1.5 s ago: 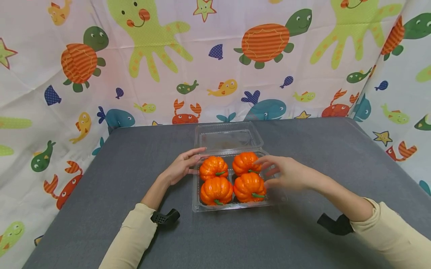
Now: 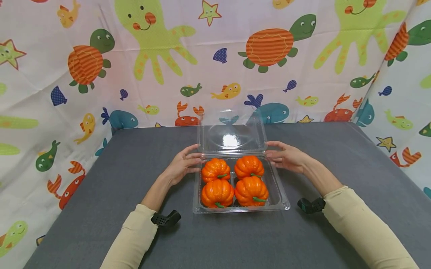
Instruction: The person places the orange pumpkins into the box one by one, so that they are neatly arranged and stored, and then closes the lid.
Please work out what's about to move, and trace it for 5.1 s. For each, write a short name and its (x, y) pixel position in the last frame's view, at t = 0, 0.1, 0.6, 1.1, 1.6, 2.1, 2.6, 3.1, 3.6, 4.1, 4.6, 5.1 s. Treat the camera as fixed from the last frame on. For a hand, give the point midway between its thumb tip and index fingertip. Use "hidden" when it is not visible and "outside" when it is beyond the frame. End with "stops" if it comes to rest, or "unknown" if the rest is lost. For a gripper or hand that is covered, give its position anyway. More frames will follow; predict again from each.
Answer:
orange pumpkin: (251, 192) (251, 192) (251, 192) (251, 192) (251, 192) (250, 190) (248, 181) (248, 169) (248, 166) stops
clear plastic clamshell box: (238, 172) (238, 172) (240, 177) (241, 180) (239, 180) (239, 179) (237, 172) (238, 160) (238, 158) stops
left hand: (202, 151) (202, 152) (201, 157) (199, 157) (201, 155) (200, 153) (197, 152) (202, 169) (202, 169) (202, 172) stops
right hand: (268, 149) (268, 149) (269, 153) (272, 155) (270, 153) (273, 162) (269, 155) (270, 148) (273, 148) (277, 167) stops

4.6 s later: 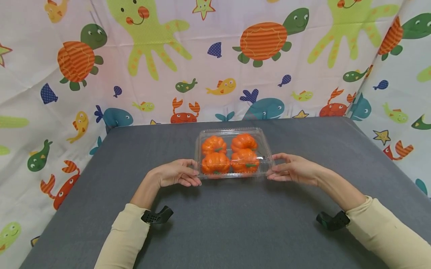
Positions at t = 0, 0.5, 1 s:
left hand: (201, 171) (202, 171) (199, 180)

